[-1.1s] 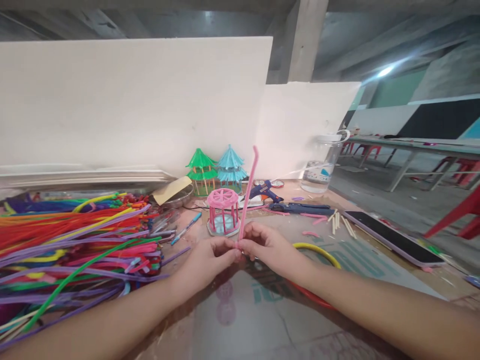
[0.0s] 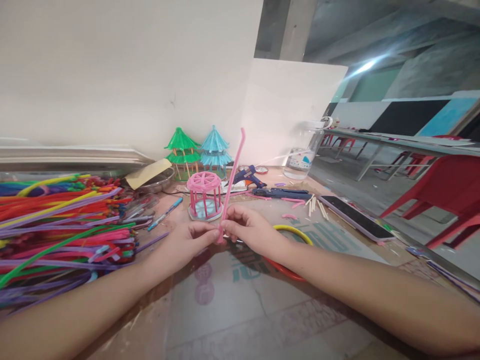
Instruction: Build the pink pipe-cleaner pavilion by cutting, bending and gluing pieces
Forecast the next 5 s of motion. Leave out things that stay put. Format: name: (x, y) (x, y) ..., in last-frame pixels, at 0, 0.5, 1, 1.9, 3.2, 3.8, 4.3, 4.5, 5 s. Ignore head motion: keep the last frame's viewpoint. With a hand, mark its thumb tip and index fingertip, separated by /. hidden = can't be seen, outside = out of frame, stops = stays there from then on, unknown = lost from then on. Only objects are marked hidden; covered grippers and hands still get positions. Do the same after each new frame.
long pink pipe cleaner: (233, 180) (232, 178) (230, 177) (232, 182) (230, 178) (223, 183) stops
orange and yellow scissors: (277, 252) (277, 252) (277, 252) (277, 252) (277, 252) (277, 252) (265, 245) (268, 245) (278, 229)
left hand: (225, 234)/(226, 243) (224, 236)/(225, 239) (225, 236)/(223, 242) (227, 233)/(221, 245) (227, 237)/(223, 240) (225, 233)/(219, 239) (226, 231)/(216, 239) stops
right hand: (216, 225)/(224, 226) (216, 226)/(224, 226) (216, 227)/(223, 228) (218, 226)/(224, 225) (218, 226)/(224, 227) (223, 226)/(222, 221) (275, 256)/(254, 232) (279, 255)/(256, 241) (278, 236)/(271, 234)

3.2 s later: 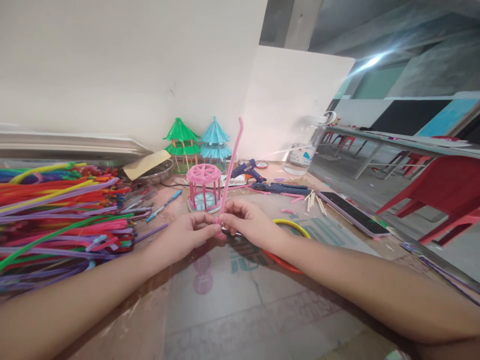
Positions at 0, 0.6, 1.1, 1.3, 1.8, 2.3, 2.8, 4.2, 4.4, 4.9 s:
long pink pipe cleaner: (230, 170) (222, 175) (223, 176) (219, 173) (219, 176) (223, 173) (223, 170) (226, 181) (244, 201) (244, 201)
orange and yellow scissors: (275, 244) (275, 244) (263, 238) (267, 238) (276, 223) (277, 217) (261, 218) (263, 221) (266, 221) (279, 233)
short pink pipe cleaner piece: (220, 228) (217, 229) (217, 227) (216, 227) (216, 225) (217, 226) (216, 225) (216, 225) (216, 224) (206, 215)
left hand: (226, 229)/(221, 232) (224, 225)/(217, 231) (225, 224)/(214, 231) (225, 225)/(213, 229) (224, 224)/(212, 229) (222, 225)/(213, 229) (222, 228)/(218, 226) (224, 225)/(217, 227) (226, 225)/(216, 228) (218, 213)/(211, 211)
right hand: (217, 218)/(223, 220) (222, 218)/(221, 214) (273, 249)/(252, 225) (277, 248)/(254, 234) (276, 230)/(269, 227) (274, 234)/(268, 223) (259, 238)/(258, 227) (258, 238)/(262, 234) (257, 239)/(264, 234) (281, 248)/(271, 236)

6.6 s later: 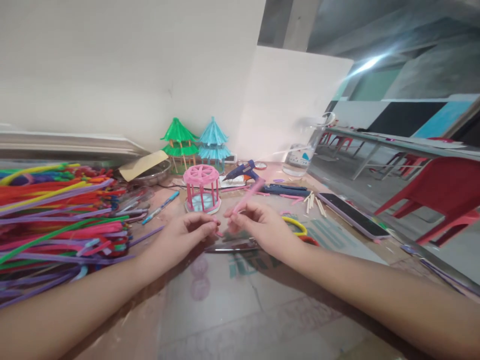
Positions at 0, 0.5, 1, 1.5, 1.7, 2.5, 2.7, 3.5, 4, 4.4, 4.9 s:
long pink pipe cleaner: (247, 197) (252, 191) (247, 190) (234, 186) (216, 188) (214, 188) (218, 188) (217, 183) (222, 182) (219, 184) (219, 186)
left hand: (222, 225)/(219, 232) (220, 230)/(222, 237) (222, 236)/(221, 243) (223, 233)/(217, 242) (222, 226)/(215, 236) (223, 228)/(213, 237) stops
right hand: (229, 217)/(228, 219) (220, 222)/(227, 228) (220, 223)/(224, 226) (220, 226)/(224, 228) (217, 232)/(220, 236) (216, 239)/(218, 243) (217, 239)/(218, 243) (218, 234)/(218, 246) (216, 235)/(217, 246) (217, 233)/(224, 236) (215, 246)/(226, 240)

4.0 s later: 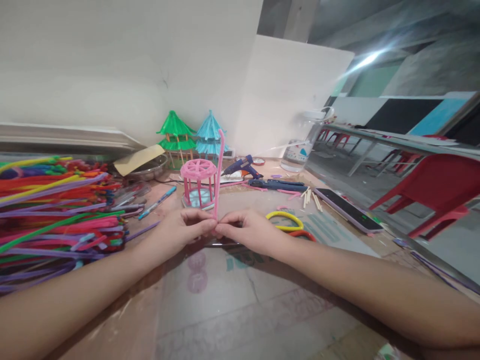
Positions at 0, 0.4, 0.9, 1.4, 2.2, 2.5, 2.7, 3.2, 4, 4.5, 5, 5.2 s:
long pink pipe cleaner: (219, 176) (216, 178) (216, 180) (220, 179) (212, 182) (211, 180) (216, 182) (214, 179) (215, 182) (214, 180) (214, 180) (210, 180)
orange and yellow scissors: (264, 236) (264, 236) (264, 236) (264, 236) (263, 234) (281, 211) (281, 210) (261, 216) (259, 218) stops
right hand: (214, 229)/(214, 239) (214, 227)/(221, 230) (212, 240)/(223, 234) (214, 242)/(219, 232) (281, 236)/(254, 231) (278, 225)/(269, 219) (276, 225)/(268, 214) (256, 239)/(250, 221) (257, 240)/(260, 228) (256, 240)/(264, 229) stops

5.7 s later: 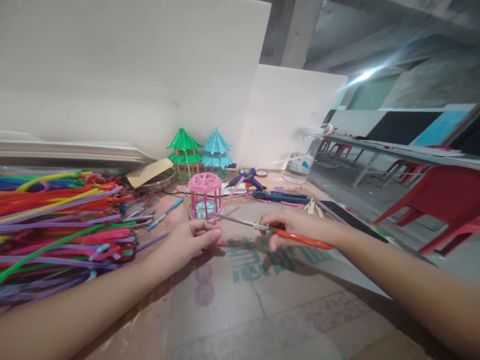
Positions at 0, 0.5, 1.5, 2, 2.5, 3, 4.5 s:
long pink pipe cleaner: (234, 187) (234, 187) (237, 195) (233, 192) (226, 201) (231, 198) (225, 200)
orange and yellow scissors: (271, 230) (279, 241) (273, 245) stops
short pink pipe cleaner piece: (219, 235) (212, 228) (223, 226) (221, 226) (219, 238) stops
left hand: (227, 232)/(220, 239) (221, 222)/(216, 222) (226, 224)/(219, 237) (226, 232)/(219, 245) (225, 230)/(217, 247) (227, 234)/(224, 245) (226, 237)/(224, 245)
right hand: (265, 247)/(269, 240) (285, 251)/(265, 238) (233, 211)/(231, 210) (221, 221)/(223, 219) (217, 222)/(219, 222) (220, 223)/(224, 226) (223, 218)/(222, 222)

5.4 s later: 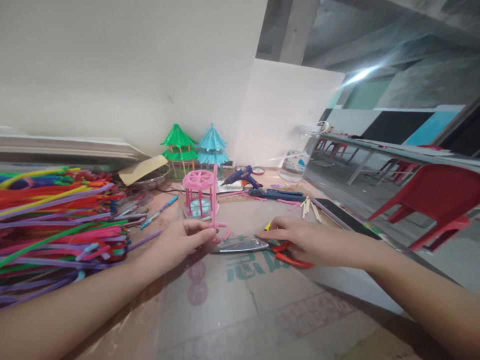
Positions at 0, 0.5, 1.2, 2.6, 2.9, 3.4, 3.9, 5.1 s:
long pink pipe cleaner: (215, 196) (210, 196) (216, 197) (214, 196) (214, 195) (217, 194) (219, 222) (219, 222)
orange and yellow scissors: (269, 244) (296, 238) (273, 227) (264, 229) (264, 229) (265, 228) (267, 231) (266, 259)
short pink pipe cleaner piece: (215, 235) (212, 232) (216, 236) (215, 234) (215, 234) (214, 234) (214, 232) (210, 226)
right hand: (291, 245)/(256, 240) (289, 245)/(278, 240) (265, 243)/(263, 232) (261, 247)/(265, 241) (261, 248)/(265, 240) (260, 249)/(267, 240) (259, 250)/(265, 241) (233, 220)/(229, 217)

